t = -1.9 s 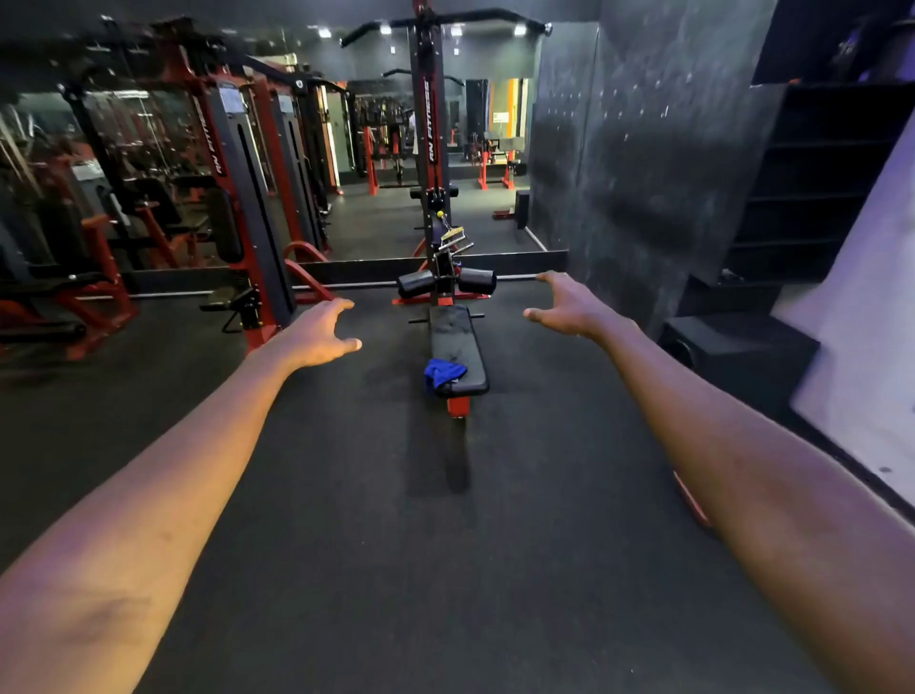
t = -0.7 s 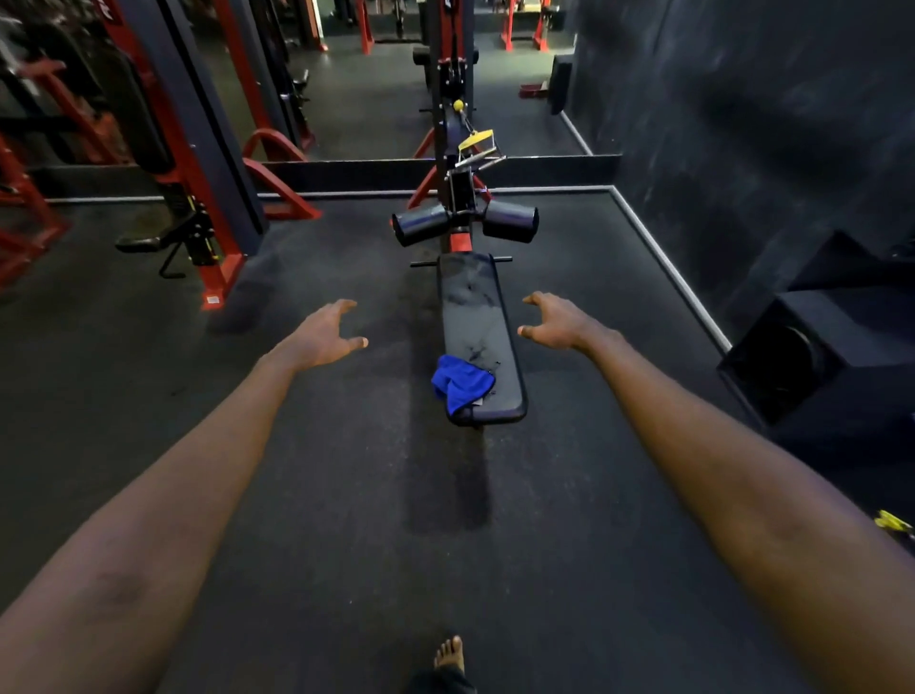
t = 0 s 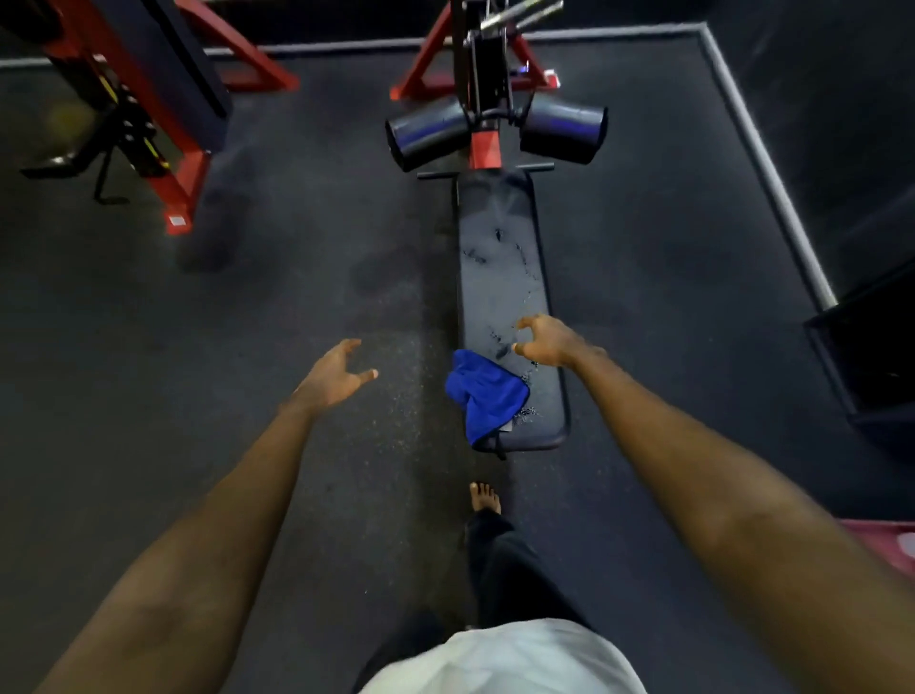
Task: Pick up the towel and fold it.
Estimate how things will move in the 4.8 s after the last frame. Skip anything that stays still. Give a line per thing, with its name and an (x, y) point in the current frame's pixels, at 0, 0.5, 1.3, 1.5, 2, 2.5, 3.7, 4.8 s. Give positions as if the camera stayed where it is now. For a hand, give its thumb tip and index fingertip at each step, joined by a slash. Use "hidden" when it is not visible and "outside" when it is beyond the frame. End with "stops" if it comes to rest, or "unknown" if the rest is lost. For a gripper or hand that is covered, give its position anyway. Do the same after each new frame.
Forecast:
blue and black towel: (485, 392) (485, 392) (463, 367) (441, 318) (437, 190) (457, 250) (437, 215) (446, 215)
left hand: (378, 372)/(356, 344) (402, 388)/(387, 374) (403, 365)/(394, 352) (398, 346)/(396, 338) (384, 219)/(413, 236) (377, 203)/(403, 220) (343, 173)/(350, 186) (416, 244)/(425, 217)
right hand: (515, 349)/(521, 329) (481, 368)/(490, 356) (450, 340)/(450, 341) (447, 287)/(444, 292) (459, 113)/(428, 125) (528, 214)/(516, 206) (511, 183)/(521, 186) (441, 164)/(463, 149)

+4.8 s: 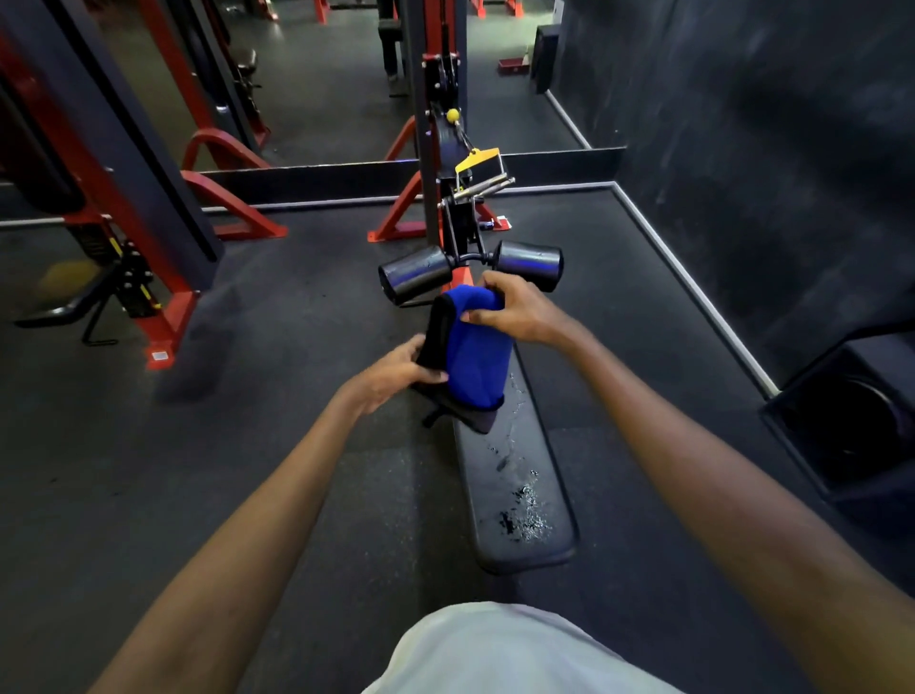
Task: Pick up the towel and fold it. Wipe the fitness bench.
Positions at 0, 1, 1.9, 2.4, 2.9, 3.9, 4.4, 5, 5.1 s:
blue and black towel: (469, 355) (453, 413) (518, 483) (514, 507) (503, 537) (500, 502) (484, 519) (504, 515) (530, 515)
left hand: (444, 379)/(447, 356) (451, 399)/(446, 386) (475, 532)/(478, 530) (485, 569)/(469, 558) (460, 584)/(460, 576) (487, 562)/(467, 559) (480, 592)/(462, 584) (474, 571)/(463, 558) (477, 555)/(462, 542)
right hand: (467, 319)/(486, 308) (460, 414)/(472, 397) (536, 480)/(523, 458) (509, 530)/(500, 498) (505, 566)/(484, 547) (500, 518)/(480, 500) (484, 544)/(468, 525) (512, 531)/(497, 506) (530, 536)/(521, 508)

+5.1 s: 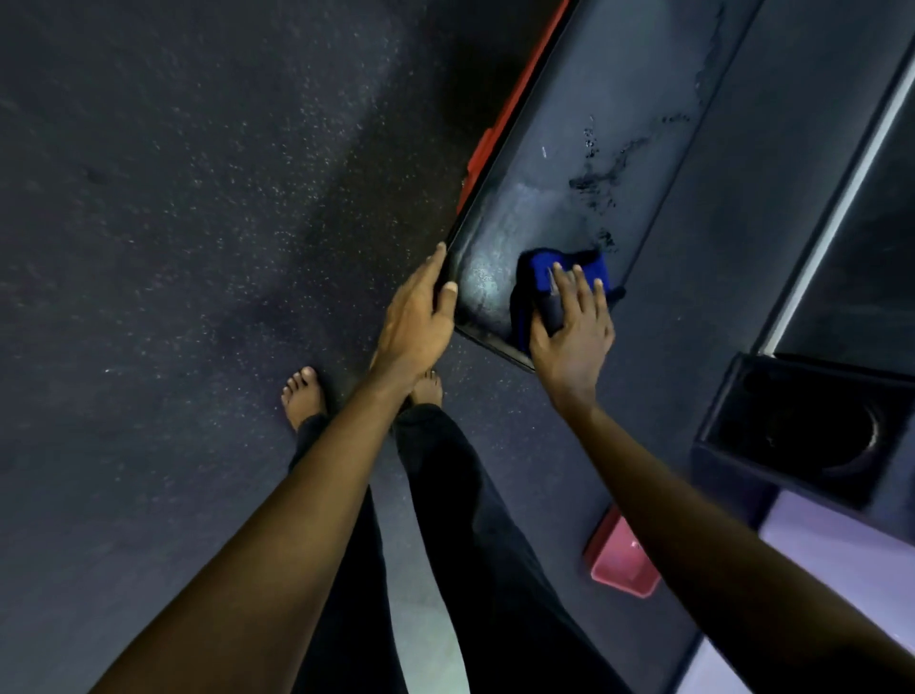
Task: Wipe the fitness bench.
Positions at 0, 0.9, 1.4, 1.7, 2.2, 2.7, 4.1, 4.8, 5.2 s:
blue and black towel: (563, 293) (584, 347) (598, 320) (609, 303) (610, 257) (598, 227) (561, 214) (619, 265) (647, 221)
left hand: (449, 282)/(435, 242) (491, 235)/(453, 201) (494, 232)/(456, 210) (498, 231)/(457, 212) (497, 234)/(461, 206) (477, 256)/(443, 227) (471, 246)/(449, 216) (514, 200)/(480, 164) (519, 199)/(486, 159)
right hand: (535, 318)/(558, 272) (567, 351)/(593, 321) (583, 321)/(617, 287) (586, 313)/(619, 275) (583, 275)/(596, 221) (564, 248)/(591, 188) (540, 209)/(553, 165) (599, 256)/(626, 230) (657, 201)/(679, 196)

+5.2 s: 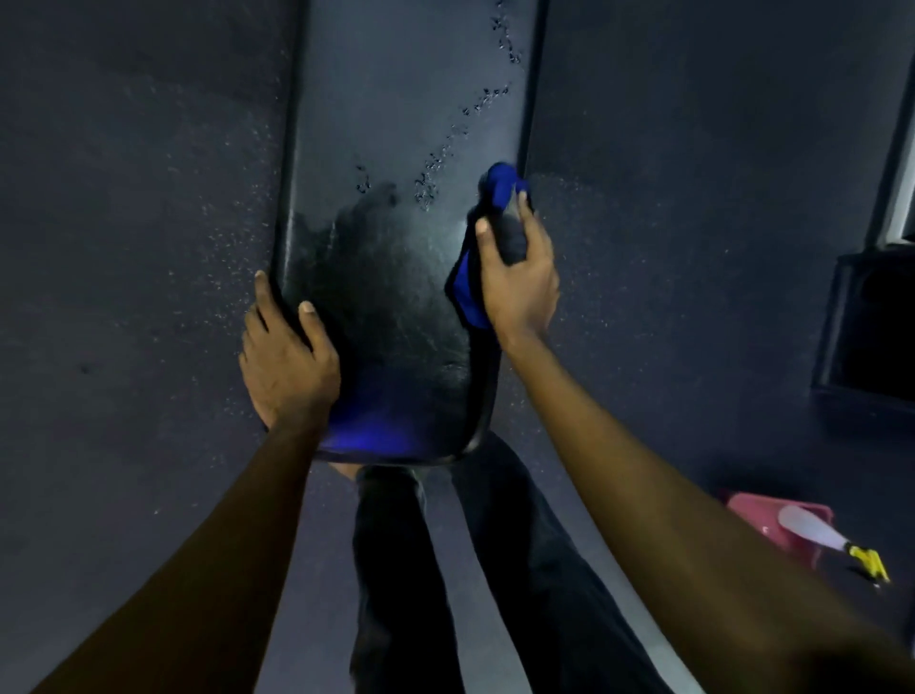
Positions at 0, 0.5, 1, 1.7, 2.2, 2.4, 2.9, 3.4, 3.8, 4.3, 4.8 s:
blue and black towel: (490, 246) (487, 273) (424, 208) (331, 226) (298, 231) (302, 177) (366, 150) (425, 220) (465, 185) (495, 198) (497, 173)
left hand: (305, 304)/(258, 276) (307, 302)/(258, 274) (306, 303)/(260, 277) (301, 340)/(256, 323) (303, 343)/(260, 326) (300, 344)/(259, 328) (302, 341)/(261, 326) (293, 306)/(250, 290) (310, 262)/(255, 237) (333, 258)/(269, 226) (347, 213)/(272, 205)
right hand: (482, 225)/(524, 195) (449, 285)/(456, 228) (382, 240)/(382, 170) (298, 272)/(282, 220) (277, 293)/(273, 252) (258, 191)/(267, 149) (327, 179)/(336, 120) (393, 239)/(402, 182) (430, 180)/(459, 134) (475, 183)/(513, 146) (482, 158)/(519, 114)

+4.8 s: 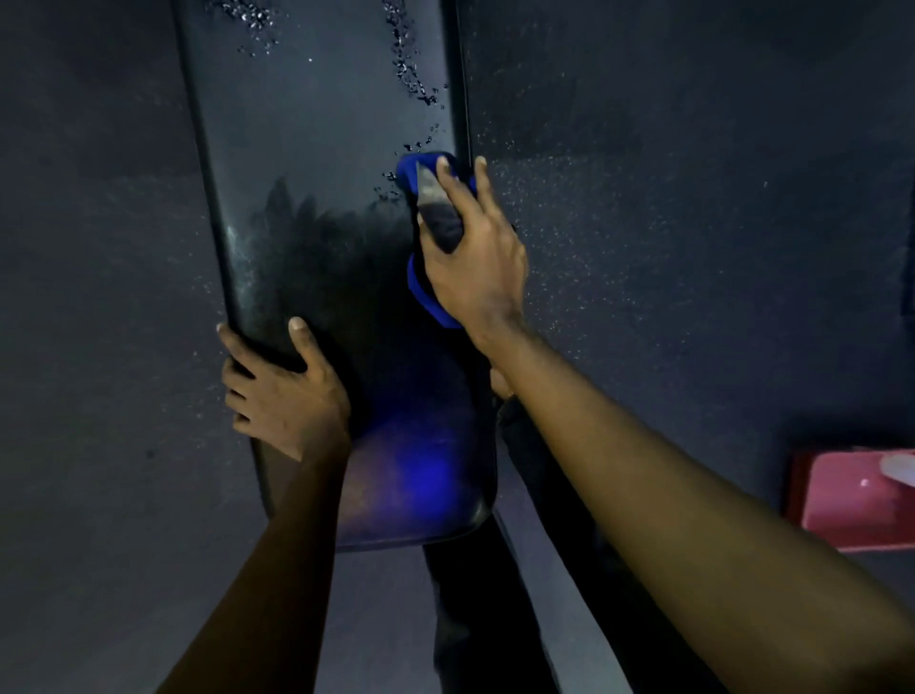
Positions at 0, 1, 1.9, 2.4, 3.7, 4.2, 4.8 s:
blue and black towel: (440, 233) (391, 210) (244, 240) (221, 195) (428, 190) (436, 127) (438, 144)
left hand: (293, 322)/(225, 328) (293, 341)/(219, 329) (288, 369)/(224, 354) (284, 367)/(226, 350) (276, 269)/(212, 253) stops
right hand: (419, 225)/(448, 163) (344, 240)/(336, 169) (217, 272)/(204, 230) (191, 222)/(188, 177) (409, 194)/(400, 125) (422, 116)/(447, 59) (420, 186)/(390, 98)

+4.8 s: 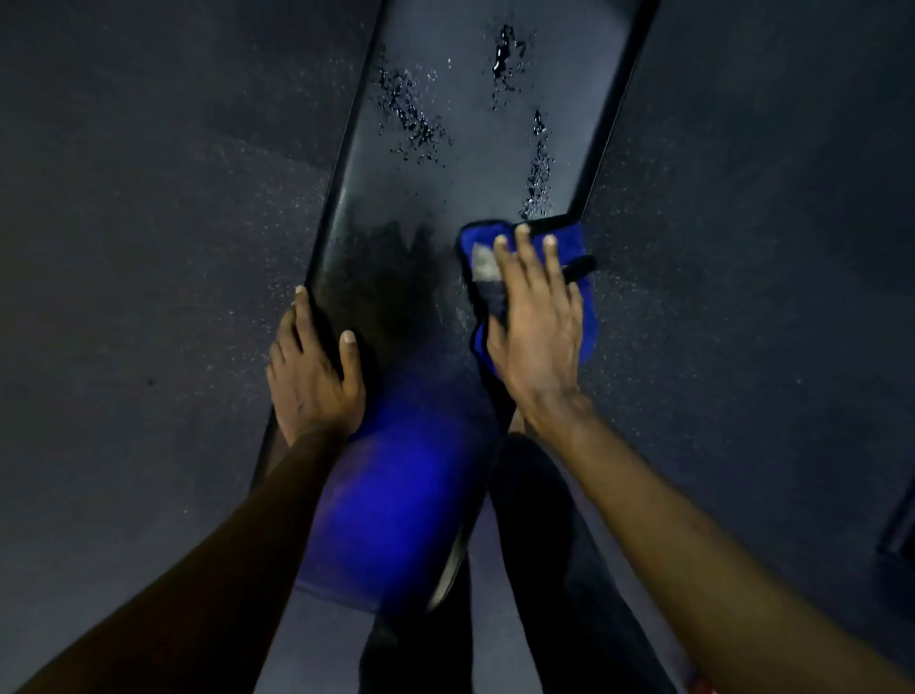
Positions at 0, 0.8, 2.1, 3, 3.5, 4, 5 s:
blue and black towel: (528, 291) (428, 229) (399, 165) (543, 185) (561, 129) (589, 133) (473, 88)
left hand: (347, 331)/(296, 293) (346, 334)/(296, 295) (341, 334)/(301, 296) (372, 238)/(317, 197) stops
right hand: (497, 315)/(504, 239) (399, 267)/(373, 201) (373, 211)/(371, 149) (506, 186)/(561, 140) (519, 135)/(570, 90) (591, 79)/(622, 81) (420, 99)/(425, 43)

